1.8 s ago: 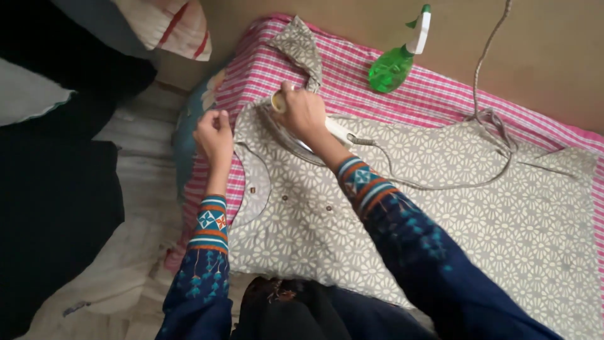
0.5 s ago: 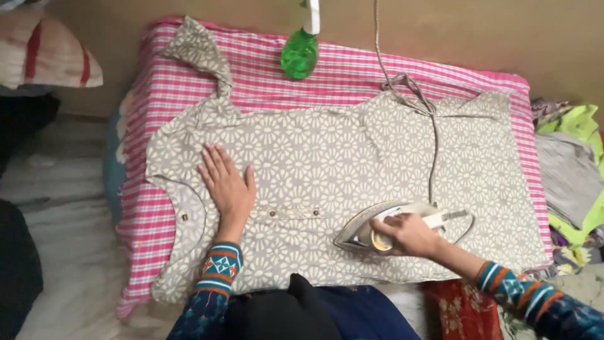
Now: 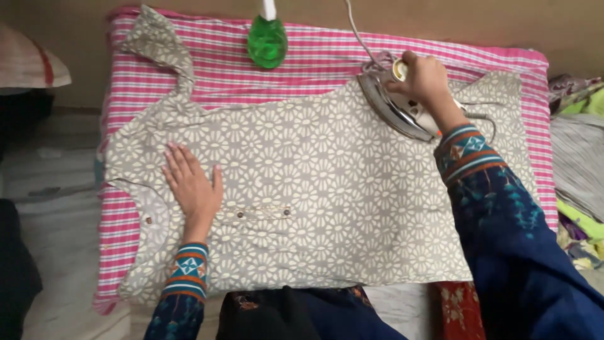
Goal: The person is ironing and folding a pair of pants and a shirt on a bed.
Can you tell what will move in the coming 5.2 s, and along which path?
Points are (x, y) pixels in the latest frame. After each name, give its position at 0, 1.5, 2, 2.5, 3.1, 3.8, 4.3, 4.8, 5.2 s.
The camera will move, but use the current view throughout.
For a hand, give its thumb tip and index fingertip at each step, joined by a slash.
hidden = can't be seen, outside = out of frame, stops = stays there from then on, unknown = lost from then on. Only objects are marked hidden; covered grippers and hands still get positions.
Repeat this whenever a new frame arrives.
white corded electric iron: (408, 104) (502, 169) (519, 260) (544, 134) (536, 159) (536, 182) (535, 112) (581, 101) (580, 64)
grey floral-patterned long shirt: (316, 184) (316, 184) (316, 184) (316, 184) (316, 184) (316, 184) (316, 184) (323, 192) (332, 201)
left hand: (218, 166)/(180, 145) (343, 196)/(320, 173) (344, 192)/(321, 168) (344, 195)/(319, 171) (388, 154)/(390, 134) (452, 99)/(463, 91) (435, 106)/(433, 88) (319, 125)/(311, 108) (346, 158)/(350, 155)
right hand: (386, 85)/(405, 62) (463, 160)/(472, 130) (494, 278)/(485, 252) (503, 120)/(528, 102) (497, 141)/(511, 122) (488, 192)/(499, 167) (497, 102)/(514, 84) (584, 99)/(602, 90) outside

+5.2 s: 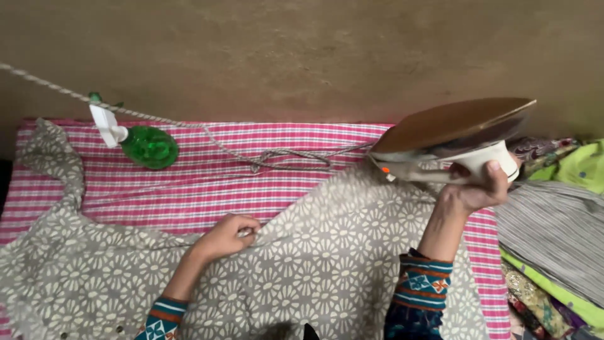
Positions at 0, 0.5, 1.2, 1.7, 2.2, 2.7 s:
white corded electric iron: (451, 144) (419, 153) (404, 177) stops
grey floral-patterned long shirt: (245, 283) (241, 295) (247, 323) (234, 331) (237, 329) (239, 339)
left hand: (253, 238)/(260, 234) (240, 252)/(240, 265) (205, 265)/(192, 235) (71, 278)/(2, 267) (55, 298)/(6, 296) (49, 327)/(27, 324)
right hand: (499, 165)/(504, 148) (451, 173)/(468, 165) (416, 208)/(438, 207) (459, 260)/(462, 263) (441, 255)/(483, 243) (443, 282)/(449, 280)

